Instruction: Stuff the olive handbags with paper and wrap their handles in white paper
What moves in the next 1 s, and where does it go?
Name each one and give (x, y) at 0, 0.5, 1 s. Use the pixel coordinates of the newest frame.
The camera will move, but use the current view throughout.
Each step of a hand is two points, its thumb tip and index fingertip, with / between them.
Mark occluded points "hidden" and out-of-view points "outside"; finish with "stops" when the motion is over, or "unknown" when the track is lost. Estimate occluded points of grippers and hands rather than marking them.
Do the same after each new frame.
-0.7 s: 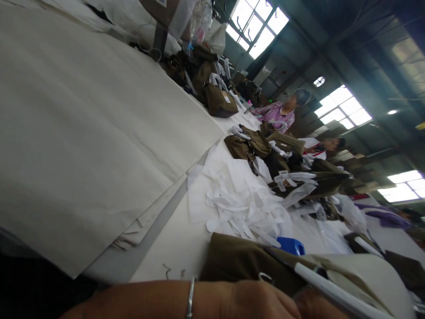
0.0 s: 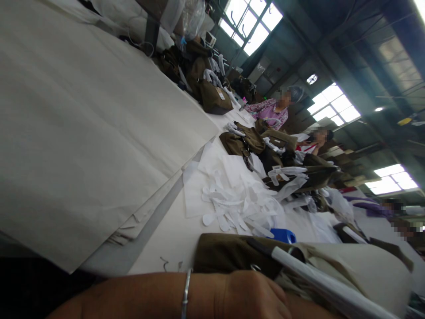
olive handbag with white-wrapped handles: (249, 266) (254, 257) outside
left hand: outside outside (295, 291)/(282, 303)

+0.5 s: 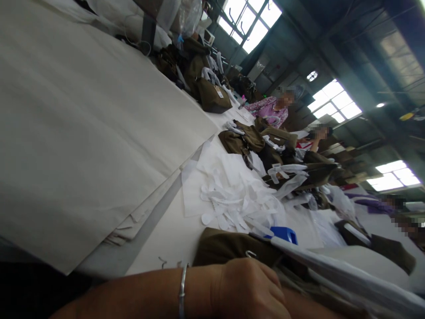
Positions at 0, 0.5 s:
olive handbag with white-wrapped handles: (252, 257) outside
left hand: outside (294, 292)/(280, 304)

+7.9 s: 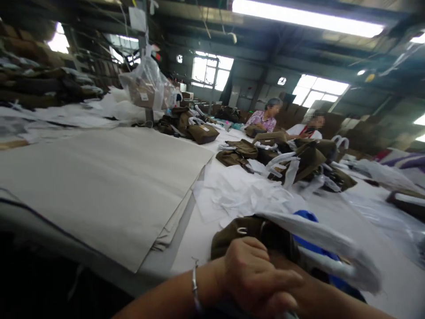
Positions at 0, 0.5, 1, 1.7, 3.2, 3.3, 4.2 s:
olive handbag with white-wrapped handles: (272, 261) (240, 256) (265, 266) (296, 278) (273, 270) (270, 264) outside
left hand: (302, 311)/(303, 280) (239, 236)/(247, 230) (216, 221)/(221, 209) (357, 293)/(357, 284) unknown

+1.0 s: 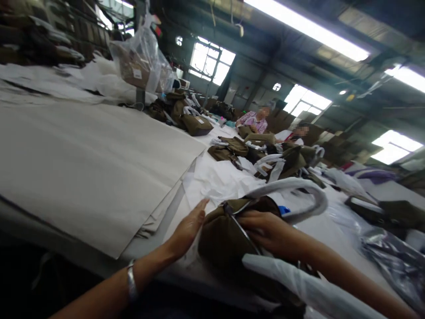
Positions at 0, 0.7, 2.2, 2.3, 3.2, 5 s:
olive handbag with white-wrapped handles: (252, 250) (276, 261) (256, 256) (252, 250) (323, 292) hidden
left hand: (208, 210)/(212, 200) (322, 273)/(322, 266) unknown

